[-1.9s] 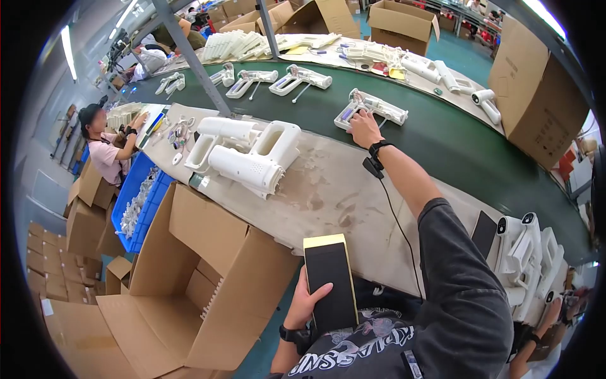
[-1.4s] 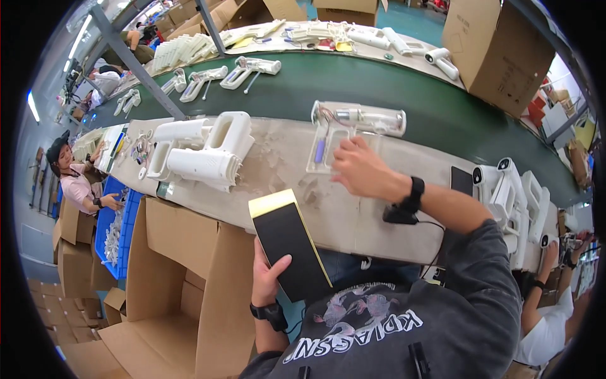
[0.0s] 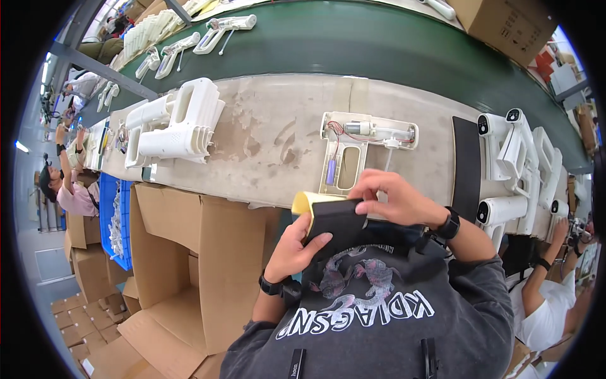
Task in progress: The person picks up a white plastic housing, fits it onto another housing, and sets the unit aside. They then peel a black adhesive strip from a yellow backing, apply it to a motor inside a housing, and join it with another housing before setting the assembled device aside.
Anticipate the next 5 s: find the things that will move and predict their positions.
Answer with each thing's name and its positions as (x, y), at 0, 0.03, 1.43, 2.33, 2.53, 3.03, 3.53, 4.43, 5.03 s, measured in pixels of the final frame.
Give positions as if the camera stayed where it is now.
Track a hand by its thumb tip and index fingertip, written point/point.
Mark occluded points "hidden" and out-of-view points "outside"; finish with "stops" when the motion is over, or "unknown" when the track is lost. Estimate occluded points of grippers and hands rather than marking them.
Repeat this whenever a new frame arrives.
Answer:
black foam sheet on yellow backing: (331, 218) (332, 216) (327, 213) (321, 210) (322, 206) (327, 214) (288, 213) (285, 154) (277, 133)
small black foam pad: (352, 205) (349, 199) (362, 117) (360, 122) (359, 123) stops
small black foam pad: hidden hidden hidden hidden hidden (330, 205) (332, 167) (326, 172) (326, 172)
small black foam pad: hidden hidden hidden hidden hidden hidden (271, 198) (260, 115) (263, 109)
left hand: (328, 237)/(327, 211) (327, 236)/(326, 211) (316, 231)/(315, 208) (311, 225)/(308, 198) (312, 217)/(309, 193) (318, 235)/(321, 217) (278, 222)/(274, 203) (265, 143)/(248, 124) (193, 110)/(192, 109)
right hand: (358, 204)/(353, 198) (358, 199)/(354, 194) (361, 123)/(360, 112) (357, 130)/(358, 119) (350, 152)/(346, 133) (337, 217)/(327, 203) (347, 171)/(327, 163) (361, 168)/(344, 153) (383, 183)/(374, 174)

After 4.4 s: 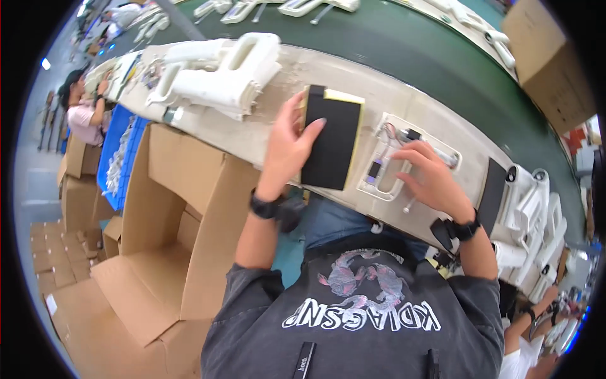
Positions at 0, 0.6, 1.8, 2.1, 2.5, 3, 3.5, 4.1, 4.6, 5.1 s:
black foam sheet on yellow backing: (331, 138) (331, 115) (331, 115) (331, 115) (331, 115) (331, 115) (331, 115) (331, 115) (331, 115) (323, 121)
white housing with motor and battery: (405, 152) (405, 152) (405, 152) (405, 152) (405, 152) (405, 153) (409, 163) (436, 214) (503, 187) (560, 234)
white plastic housing cover: hidden (230, 67) (411, 146) (407, 147) (408, 147) (404, 147) (408, 158) (440, 202) (502, 181) (562, 234)
left hand: (322, 121)/(308, 96) (248, 63)/(247, 62) (382, 132)/(391, 108) (379, 140)/(388, 115) (380, 140)/(394, 116) (378, 140)/(388, 114) (380, 158)/(394, 120) (387, 224)/(402, 173) (397, 173)/(390, 128) (318, 145)/(299, 120)
right hand: (403, 177)/(395, 158) (421, 198)/(417, 186) (448, 172)/(458, 144) (444, 173)/(455, 146) (443, 174)/(452, 146) (445, 166)/(451, 147) (448, 178)/(454, 157) (464, 241)/(499, 205) (537, 224)/(544, 212) (554, 270)/(550, 267)

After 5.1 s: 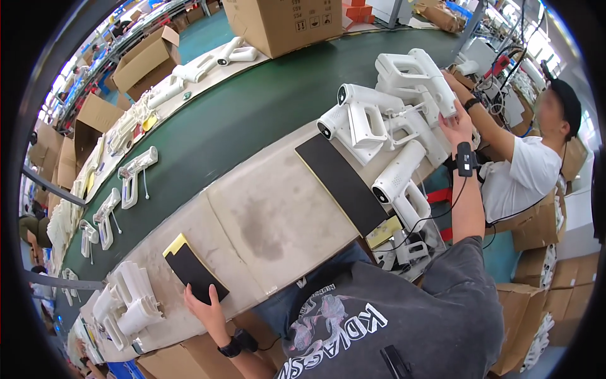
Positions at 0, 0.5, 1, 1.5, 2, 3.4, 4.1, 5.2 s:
black foam sheet on yellow backing: (196, 270) (195, 269) (196, 270) (219, 268) (238, 308) (224, 328) (239, 311) (286, 300)
white housing with motor and battery: (423, 81) (409, 87) (410, 96) hidden hidden hidden hidden hidden
white housing with motor and battery: (135, 171) (135, 171) (135, 171) (135, 171) (141, 167) (230, 235) (246, 240) (245, 243)
white plastic housing cover: (425, 77) (411, 84) (412, 93) hidden hidden hidden hidden hidden
small black foam pad: (169, 257) (169, 257) (169, 257) (185, 252) (198, 306) (190, 332) (197, 307) (228, 248)
left hand: (210, 287)/(186, 285) (214, 284)/(181, 285) (204, 281)/(179, 283) (224, 278)/(205, 270) (252, 323)/(230, 308) (203, 344)/(203, 324) (230, 325)/(216, 305) (284, 319)/(273, 300)
right hand: (456, 101)/(452, 103) (426, 104)/(436, 110) (417, 110)/(430, 110) (278, 185)/(263, 174) (156, 204)/(147, 189) (264, 272)/(254, 270) (281, 241)/(265, 231) (247, 261)/(236, 256)

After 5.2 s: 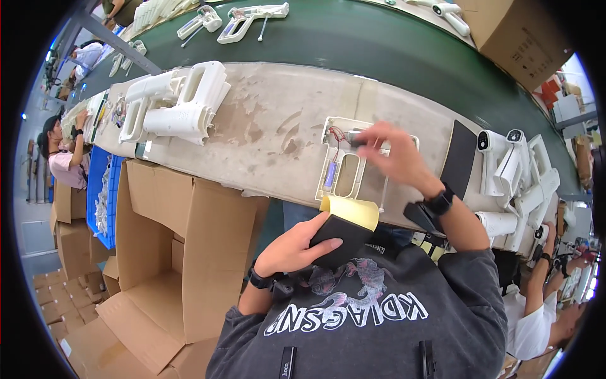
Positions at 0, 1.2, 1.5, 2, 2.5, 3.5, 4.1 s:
black foam sheet on yellow backing: (345, 227) (321, 216) (314, 219) (311, 225) (278, 205) (279, 131) (279, 131)
white plastic housing cover: hidden hidden hidden hidden hidden (186, 102) (230, 118)
small black foam pad: hidden hidden (342, 214) (340, 222) (333, 175) stops
left hand: (340, 244)/(342, 218) (322, 224)/(321, 202) (315, 231)/(316, 209) (314, 239)/(315, 216) (272, 201)/(268, 184) (219, 97)/(205, 92) (222, 181)/(229, 133)
right hand: (357, 167)/(351, 153) (348, 216)/(343, 197) (340, 224)/(333, 206) (345, 226)/(327, 215) (334, 186)/(332, 166) (399, 186)/(396, 180) (422, 177)/(419, 166)

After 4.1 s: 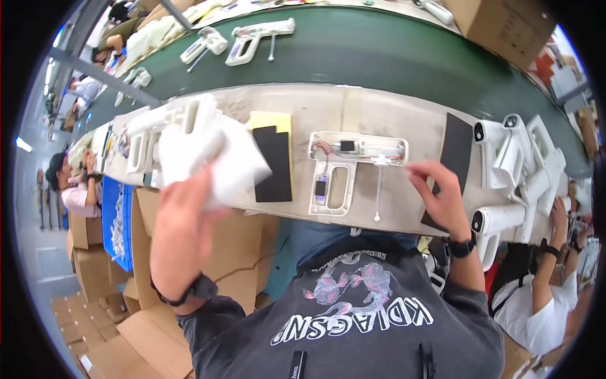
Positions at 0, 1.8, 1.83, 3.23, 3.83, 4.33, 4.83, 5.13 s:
white housing with motor and battery: (350, 161) (350, 165) (350, 166) (570, 194) (558, 202) (554, 194) hidden hidden
white housing with motor and battery: (259, 36) (259, 36) (259, 36) (259, 36) (259, 36) (259, 36) (259, 36) (284, 32)
white plastic housing cover: (210, 154) (349, 158) (349, 159) (572, 195) (559, 204) (556, 196) hidden hidden
left hand: (212, 211)/(211, 169) (319, 166)/(319, 135) (319, 165)/(320, 133) (337, 168)/(342, 159) (340, 177)/(344, 171) (351, 181)/(354, 176) (327, 147)/(327, 139) (293, 69)/(261, 56)
right hand: (413, 181)/(408, 170) (388, 153)/(386, 135) (389, 153)/(387, 135) (569, 216)/(566, 207) (557, 213)/(553, 209) (552, 203)/(549, 202) (548, 228)/(548, 223) (531, 223)/(534, 217)

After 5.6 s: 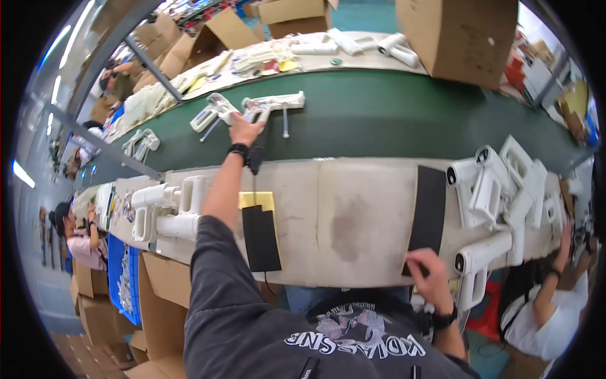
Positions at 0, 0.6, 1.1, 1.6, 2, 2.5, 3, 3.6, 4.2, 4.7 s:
black foam sheet on yellow backing: (259, 232) (259, 232) (259, 232) (256, 241) (287, 293) (302, 279) (295, 280) (299, 287) (273, 299) (245, 269)
white housing with motor and battery: (269, 106) (326, 193) (327, 218) stops
small black foam pad: hidden hidden hidden hidden (290, 279) (319, 226) (328, 200) (320, 207) stops
small black foam pad: hidden hidden hidden hidden hidden (298, 274) (286, 267) (294, 276) (305, 232) (306, 240)
left hand: (262, 122)/(236, 115) (311, 226)/(278, 215) (323, 259)/(289, 243) (257, 236)/(248, 225) (295, 303)/(289, 285) (299, 301)/(297, 283) (295, 294)/(293, 276) (303, 299)/(299, 285) (268, 301)/(259, 275) (236, 270)/(221, 246)
right hand: (413, 260)/(410, 256) (384, 265)/(380, 258) (372, 267)/(366, 262) (340, 274)/(333, 269) (303, 279)/(288, 269) (323, 240)/(317, 230) (330, 205)/(328, 196) (304, 285)/(292, 272) (314, 234)/(301, 230) (316, 240)/(302, 239)

